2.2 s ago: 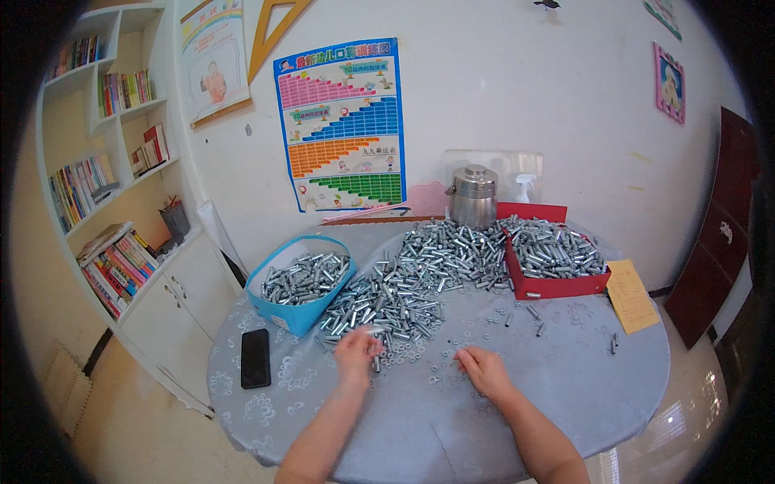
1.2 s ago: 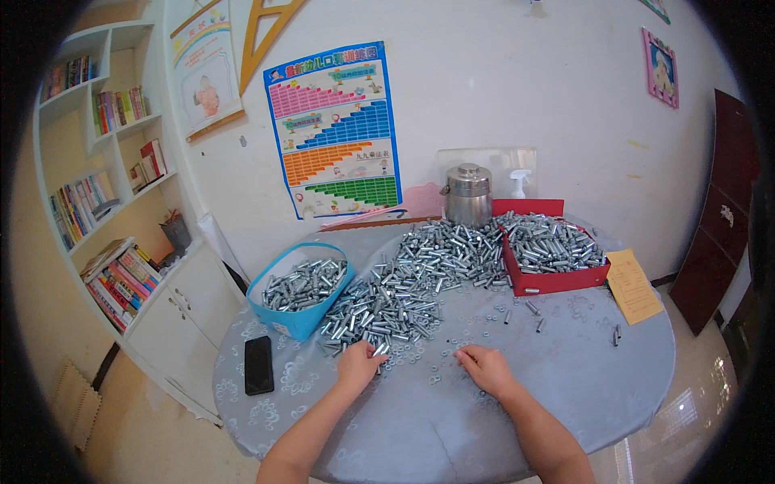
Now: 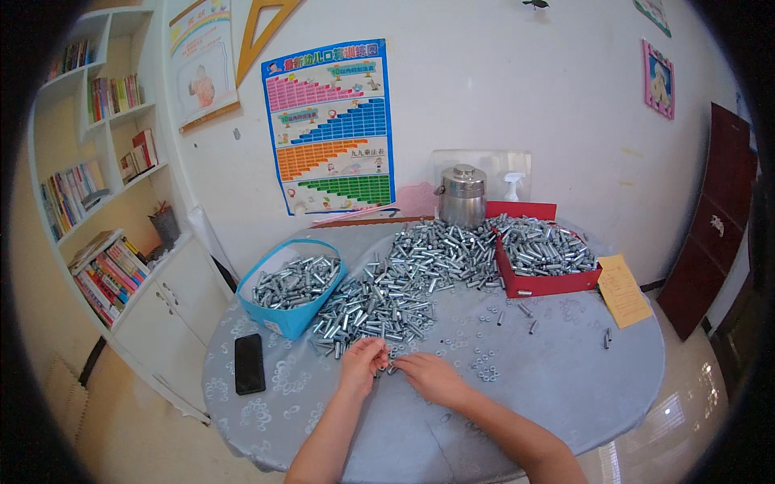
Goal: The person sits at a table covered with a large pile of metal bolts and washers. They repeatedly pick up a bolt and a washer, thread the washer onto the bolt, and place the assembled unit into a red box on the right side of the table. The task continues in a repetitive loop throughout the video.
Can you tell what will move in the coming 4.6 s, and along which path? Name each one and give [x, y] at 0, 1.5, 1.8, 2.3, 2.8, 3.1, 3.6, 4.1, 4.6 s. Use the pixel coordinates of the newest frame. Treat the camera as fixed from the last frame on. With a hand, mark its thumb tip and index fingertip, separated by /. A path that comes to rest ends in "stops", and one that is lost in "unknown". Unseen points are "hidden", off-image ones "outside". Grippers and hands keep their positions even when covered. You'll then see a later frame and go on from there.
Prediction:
silver expansion bolt: [383, 355] [427, 372] [422, 371] [409, 367] [420, 373] [420, 374] [418, 373] [421, 376] [417, 364]
left hand: [380, 342]/[381, 341] [413, 365]/[428, 374] [410, 364]/[413, 379] [400, 359]/[407, 378] [412, 365]/[414, 386] [413, 365]/[415, 387] [411, 364]/[415, 386] [414, 367]/[417, 386] [408, 363]/[415, 372]
right hand: [409, 379]/[399, 365] [433, 376]/[433, 367] [426, 380]/[426, 367] [431, 387]/[430, 380] [436, 371]/[434, 366] [436, 372]/[431, 367] [437, 369]/[434, 360] [434, 376]/[432, 368] [437, 383]/[437, 374]

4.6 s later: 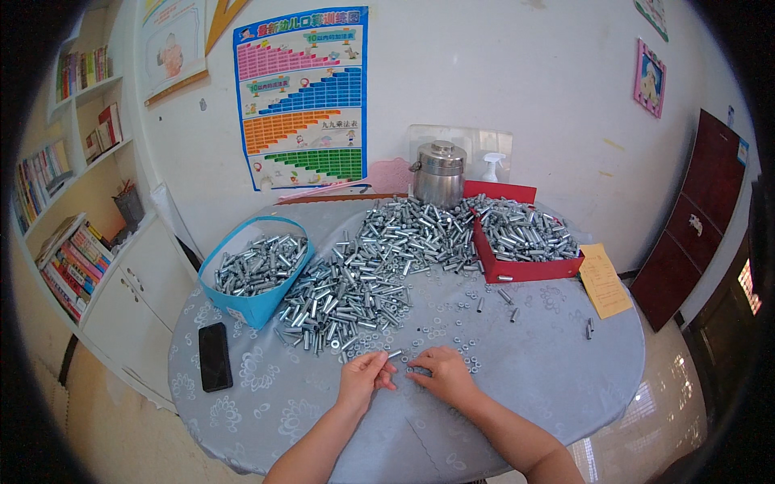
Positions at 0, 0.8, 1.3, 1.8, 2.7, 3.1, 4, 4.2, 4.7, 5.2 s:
silver expansion bolt: [394, 355] [401, 361] [397, 358] [401, 358] [290, 284] hidden hidden hidden hidden hidden
silver expansion bolt: hidden hidden hidden hidden hidden [303, 318] [409, 359] [409, 357] [412, 354] [420, 341]
left hand: [383, 353]/[391, 364] [387, 357]/[393, 370] [384, 355]/[391, 367] [385, 355]/[390, 367] [284, 290]/[285, 285] [316, 317]/[312, 314] [411, 365]/[404, 359] [364, 348]/[359, 343] [357, 329]/[357, 325] [392, 321]/[392, 317]
right hand: [415, 374]/[415, 364] [418, 364]/[418, 356] [425, 355]/[418, 362] [423, 356]/[419, 360] [436, 342]/[429, 354] [433, 344]/[427, 351] [417, 358]/[416, 353] [420, 355]/[420, 349] [423, 353]/[423, 346] [430, 343]/[427, 337]

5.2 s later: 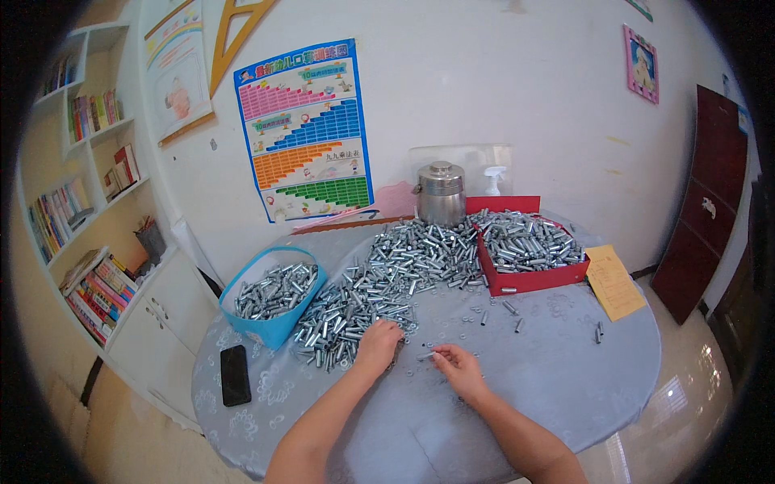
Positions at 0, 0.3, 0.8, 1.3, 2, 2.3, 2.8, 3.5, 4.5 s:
silver expansion bolt: [426, 356] [422, 356] [423, 367] [414, 376] [398, 376] [402, 379] [404, 381] [405, 380] [414, 371]
small metal washer: hidden hidden hidden hidden [444, 363] [443, 367] [454, 373] [419, 377] hidden
left hand: [400, 338]/[400, 334] [387, 336]/[389, 334] [395, 363]/[402, 361] [400, 368]/[408, 366] [390, 365]/[397, 365] [394, 366]/[400, 367] [397, 371]/[403, 370] stops
right hand: [435, 357]/[433, 351] [430, 363]/[430, 355] [426, 373]/[422, 362] [416, 385]/[413, 364] [447, 362]/[450, 357] [445, 369]/[448, 362] [456, 378]/[457, 368] [422, 378]/[426, 373] [423, 372]/[422, 366]

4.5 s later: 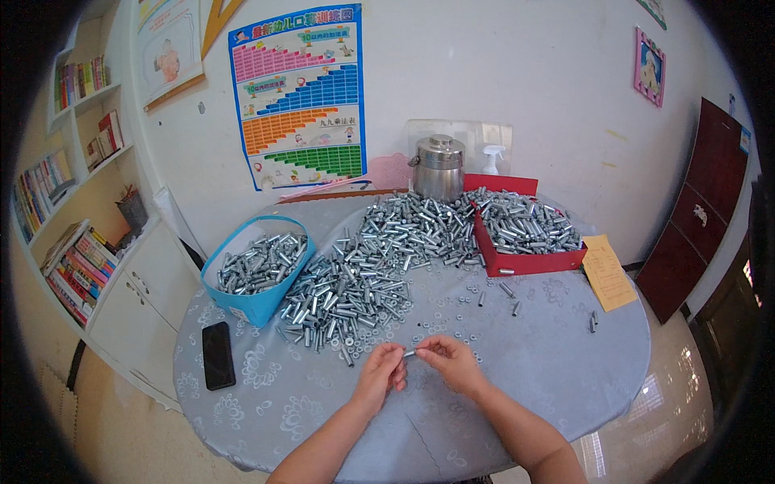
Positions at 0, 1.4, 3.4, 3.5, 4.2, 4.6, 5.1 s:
silver expansion bolt: [409, 353] [410, 352] [282, 281] [279, 275] hidden hidden hidden
silver bolt sleeve: hidden hidden hidden hidden hidden [326, 337] [366, 337]
left hand: [397, 350]/[403, 349] [395, 351]/[401, 355] [286, 294]/[286, 289] [279, 286]/[279, 280] [337, 337]/[329, 337] [339, 336]/[331, 336] [365, 345]/[363, 337]
right hand: [419, 354]/[418, 348] [430, 342]/[427, 352] [458, 333]/[455, 326] [458, 333]/[455, 326] [456, 336]/[453, 331] [454, 337]/[450, 331] [403, 322]/[408, 317]

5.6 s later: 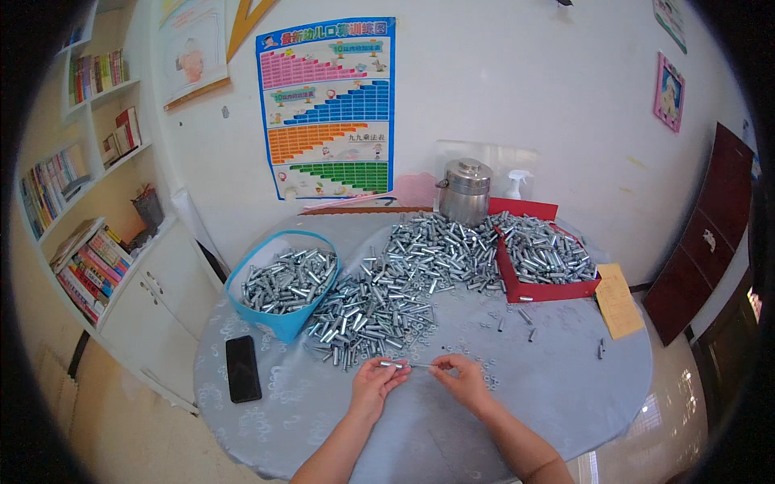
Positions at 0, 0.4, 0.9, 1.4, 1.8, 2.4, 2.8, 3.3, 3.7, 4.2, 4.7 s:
silver bolt sleeve: [390, 364] [406, 376] [410, 378] [409, 377] [408, 376] [410, 373] [413, 377] [421, 376] [415, 373] [414, 373] [420, 375]
threaded silver bolt: [420, 365] [421, 375] [416, 389] [412, 387] [413, 387] [422, 375] [422, 378] [429, 373] [422, 369] [421, 370] [428, 372]
small metal washer: hidden hidden hidden [460, 346] [461, 340] [429, 374] [425, 378] hidden hidden hidden hidden
left hand: [392, 368]/[389, 360] [407, 378]/[404, 372] [416, 384]/[412, 369] [411, 380]/[409, 366] [411, 380]/[409, 367] [395, 372]/[397, 369] [399, 376]/[401, 375] stops
right hand: [432, 369]/[435, 362] [429, 379]/[430, 372] [451, 358]/[448, 349] [461, 347]/[468, 341] [460, 343]/[465, 335] [434, 372]/[434, 368] [432, 379]/[431, 374] [441, 368]/[438, 359] [455, 361]/[452, 352] [444, 369]/[445, 360] [435, 376]/[435, 368]

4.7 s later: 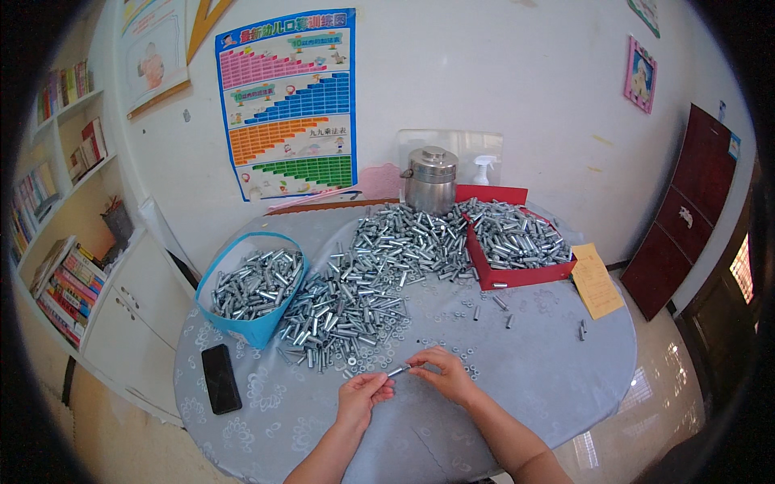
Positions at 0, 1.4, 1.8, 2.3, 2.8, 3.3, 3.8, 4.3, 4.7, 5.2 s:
silver bolt sleeve: hidden hidden [351, 377] [351, 377] [351, 377] [363, 379] [401, 363] [403, 364] [393, 374] [389, 384]
threaded silver bolt: hidden hidden hidden hidden hidden [313, 371] [328, 380] [383, 378] [381, 382] [380, 386]
left hand: [382, 376]/[383, 376] [378, 373]/[378, 371] [272, 319]/[268, 316] [317, 356]/[312, 348] [317, 340]/[315, 336] [326, 371]/[314, 373] [337, 378]/[333, 376] [375, 386]/[375, 385] stops
right hand: [413, 371]/[412, 363] [414, 365]/[409, 368] [421, 357]/[415, 362] [416, 364]/[413, 364] [376, 383]/[377, 374] [368, 382]/[370, 375] [407, 364]/[403, 353] [405, 368]/[411, 355] [398, 377]/[402, 365] [392, 383]/[392, 375]

